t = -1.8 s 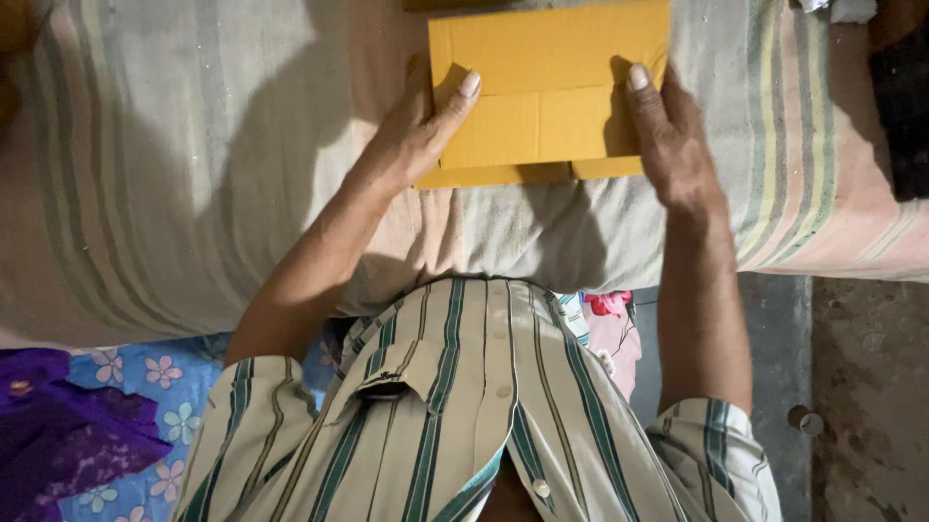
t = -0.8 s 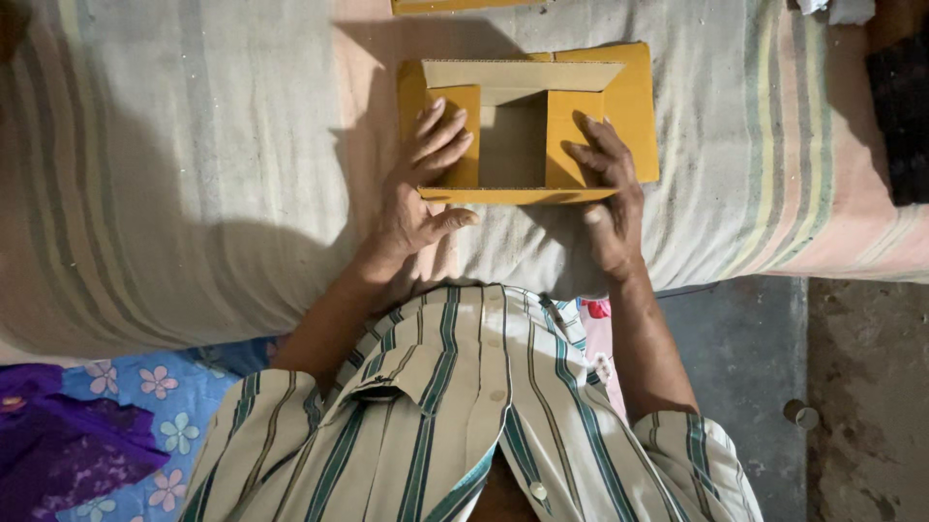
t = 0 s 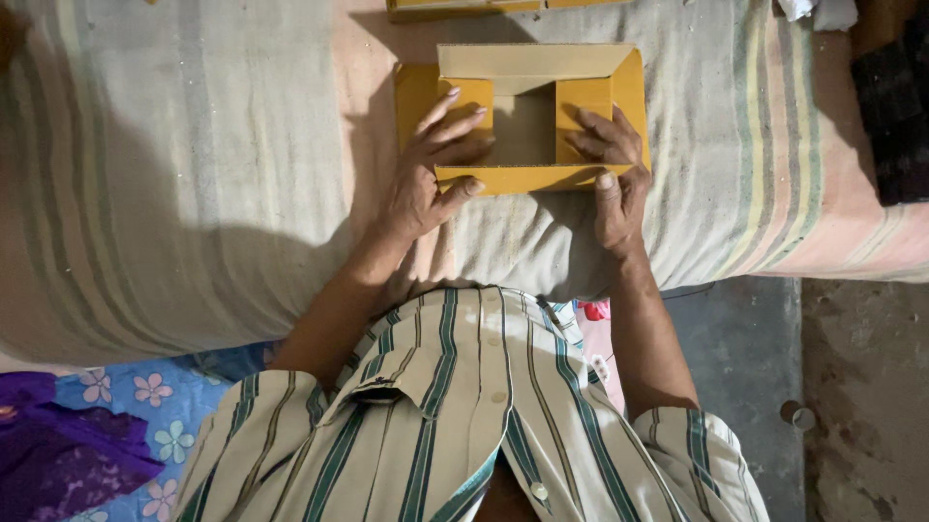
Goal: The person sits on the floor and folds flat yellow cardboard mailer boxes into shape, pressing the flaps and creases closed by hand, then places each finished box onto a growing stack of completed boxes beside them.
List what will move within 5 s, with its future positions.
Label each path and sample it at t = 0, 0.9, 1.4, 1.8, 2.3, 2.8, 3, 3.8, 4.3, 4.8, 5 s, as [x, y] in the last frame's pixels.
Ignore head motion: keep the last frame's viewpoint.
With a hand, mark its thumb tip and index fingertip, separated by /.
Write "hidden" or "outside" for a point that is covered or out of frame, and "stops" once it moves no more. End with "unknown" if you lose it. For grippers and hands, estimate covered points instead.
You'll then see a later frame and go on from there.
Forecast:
yellow cardboard mailer box: [528, 122] [519, 126] [519, 133] [512, 130] [517, 124] [524, 125] [526, 127] [506, 139] [496, 146] stops
left hand: [484, 182]/[489, 143] [463, 141]/[417, 53] [457, 164]/[447, 87] [484, 174]/[471, 99] [453, 179]/[424, 84] [449, 108]/[432, 54] [490, 101]/[470, 54] [490, 94]/[479, 92] [439, 88]/[430, 91] [500, 86]/[489, 88] [445, 83]/[435, 88]
right hand: [602, 171]/[574, 138] [577, 143]/[640, 45] [543, 142]/[602, 80] [501, 88]/[532, 30] [438, 89]/[456, 33] [449, 114]/[467, 45] [483, 112]/[497, 59] [511, 95]/[530, 80] [522, 91]/[537, 77] [538, 85]/[553, 74] [541, 84]/[554, 79]

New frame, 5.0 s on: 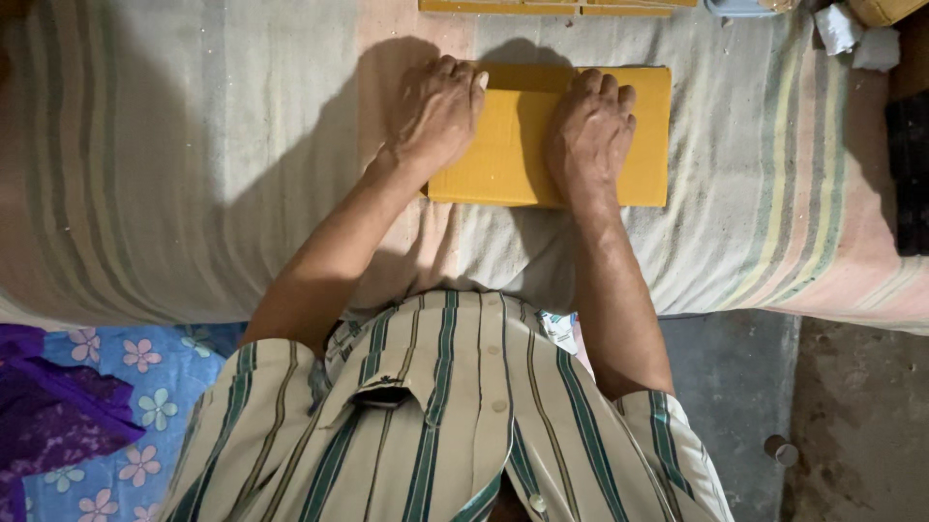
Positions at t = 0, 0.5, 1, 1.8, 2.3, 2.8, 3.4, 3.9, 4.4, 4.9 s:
yellow cardboard mailer box: [520, 145] [520, 146] [519, 144] [522, 147] [524, 146] [525, 149] [519, 148] [521, 146] [520, 146] [530, 127]
left hand: [476, 77]/[465, 82] [522, 91]/[512, 100] [469, 81]/[464, 73] [462, 72]/[460, 64] [463, 80]/[460, 78] [482, 95]/[482, 74] [468, 214]/[465, 126] [459, 213]/[452, 131] [484, 195]/[472, 136] [468, 107]/[447, 55]
right hand: [572, 91]/[586, 87] [584, 89]/[593, 92] [489, 95]/[499, 81] [486, 104]/[497, 81] [506, 100]/[518, 86] [510, 168]/[565, 87] [531, 193]/[585, 122] [572, 181]/[592, 128] [532, 188]/[572, 128] [564, 159]/[593, 117]

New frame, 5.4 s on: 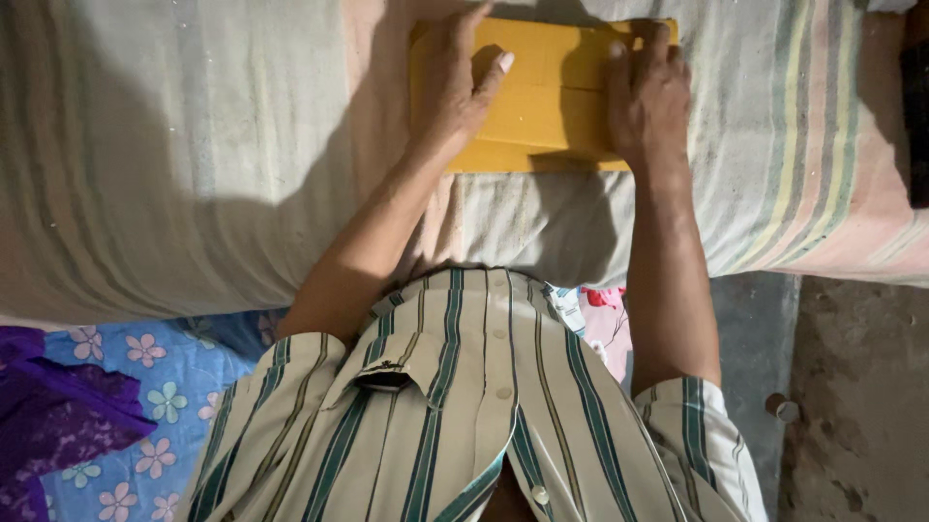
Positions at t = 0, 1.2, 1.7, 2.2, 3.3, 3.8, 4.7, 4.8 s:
yellow cardboard mailer box: [546, 87] [505, 87] [517, 100] [506, 97] [506, 91] [510, 98] stops
left hand: [509, 54]/outside [483, 56]/[484, 33] [493, 32]/[483, 37] [458, 29]/[446, 37] [467, 50]/[468, 38] [478, 178]/[500, 89] [472, 120]/[465, 80] [460, 99]/[457, 76]
right hand: [620, 49]/[637, 30] [502, 29]/[502, 12] [577, 45]/[587, 15] [553, 28]/[566, 31] [499, 60]/[504, 25] [491, 191]/[517, 73] [549, 111]/[567, 79] [570, 97]/[597, 71]

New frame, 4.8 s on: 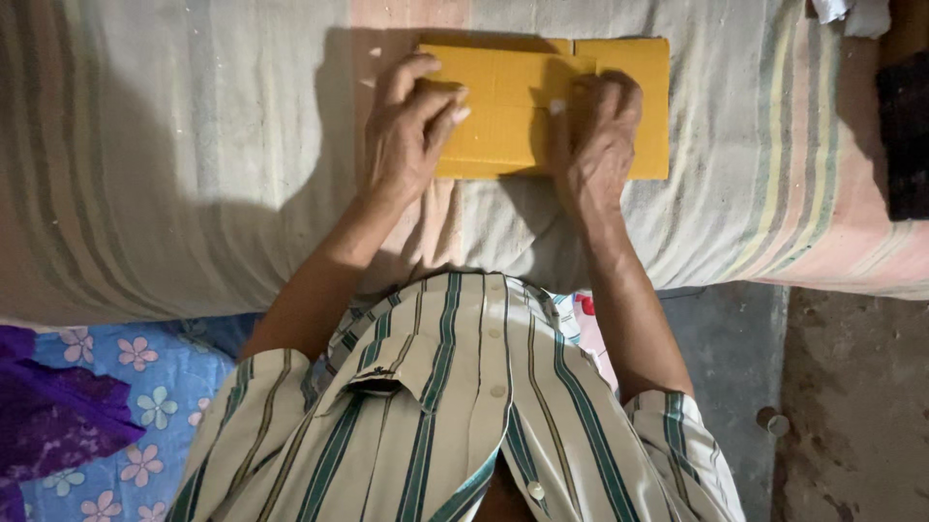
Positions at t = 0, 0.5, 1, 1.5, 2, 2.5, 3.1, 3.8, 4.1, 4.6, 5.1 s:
yellow cardboard mailer box: [507, 106] [510, 93] [542, 83] [533, 111] [515, 107] [527, 104] [516, 99] [514, 109] [524, 117] [517, 123] [524, 103]
left hand: [454, 109]/[451, 88] [453, 87]/[410, 38] [470, 122]/[450, 34] [478, 175]/[470, 107] [450, 143]/[415, 81] [450, 119]/[451, 66] [466, 60]/[454, 32] [486, 57]/[477, 49] [486, 63]/[476, 62] [510, 220]/[513, 100] [467, 172]/[456, 75]
right hand: [561, 108]/[587, 83] [564, 86]/[595, 50] [596, 124]/[639, 66] [648, 120]/[638, 112] [435, 82]/[452, 43] [573, 33]/[602, 1] [481, 63]/[505, 33] [499, 44]/[513, 44] [557, 52]/[569, 56] [489, 185]/[526, 62] [531, 182]/[573, 70]

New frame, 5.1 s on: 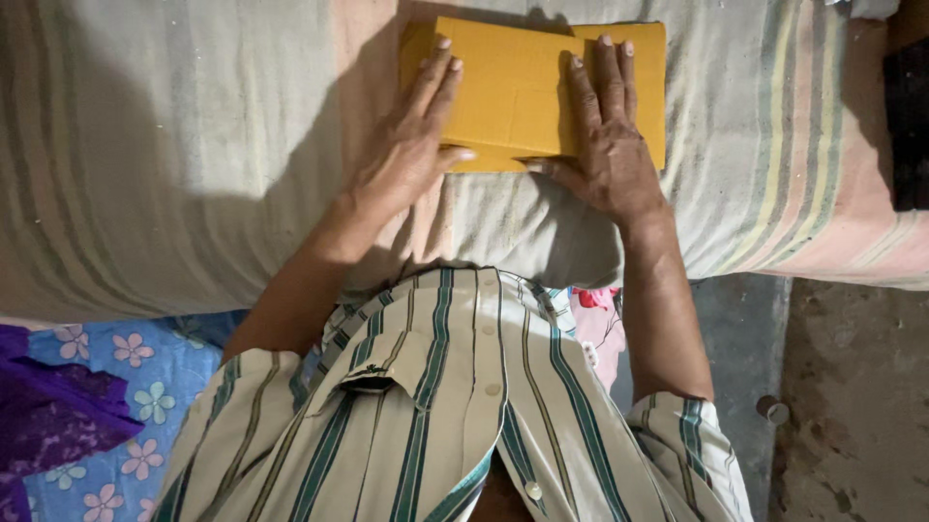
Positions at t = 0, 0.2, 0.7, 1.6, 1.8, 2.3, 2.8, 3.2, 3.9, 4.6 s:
yellow cardboard mailer box: [523, 90] [524, 90] [525, 85] [528, 93] [525, 94] [527, 94] [526, 93] [527, 97] outside hidden
left hand: [464, 161]/[451, 60] [496, 164]/[459, 57] [511, 48]/[477, 7] [501, 43]/[473, 20] [507, 61]/[470, 4] [494, 59]/[421, 3] [468, 83]/[426, 17] [443, 76]/[419, 21] outside [391, 55]/[363, 30]
right hand: [529, 172]/[573, 55] [510, 166]/[596, 55] [542, 99]/[596, 38] [565, 38]/[591, 30] [535, 66]/[592, 18] [582, 62]/[611, 21] [597, 99]/[643, 60] [431, 127]/[455, 43] [587, 122]/[615, 79] [616, 112]/[662, 88]

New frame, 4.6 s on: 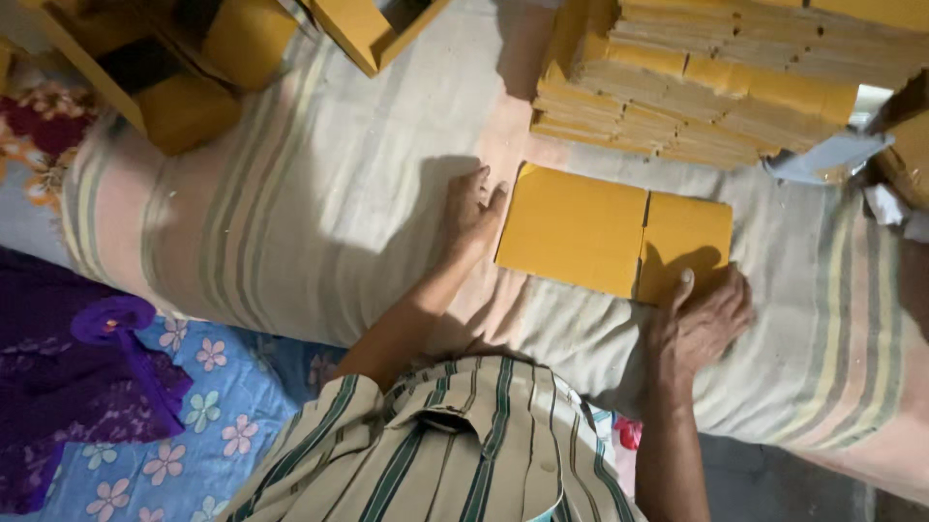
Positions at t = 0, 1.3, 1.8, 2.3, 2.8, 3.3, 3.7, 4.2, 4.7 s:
yellow cardboard mailer box: [614, 236] [614, 236] [614, 236] [620, 241] [616, 217] [621, 229] [618, 225] [616, 216] [618, 216]
left hand: [507, 190]/[491, 170] [107, 137]/outside [70, 126]/outside [159, 175]/[107, 157] [462, 168]/[478, 193] [469, 183]/[476, 175] [476, 191]/[488, 197] [486, 234]/[516, 191] [516, 167]/[539, 134]
right hand: [686, 272]/[731, 263] [705, 292]/[731, 274] [698, 292]/[735, 273] [720, 285]/[746, 269] [722, 275]/[723, 262] [775, 292]/[750, 253] [752, 301]/[734, 258] [730, 223]/[696, 215] [743, 239]/[727, 195]

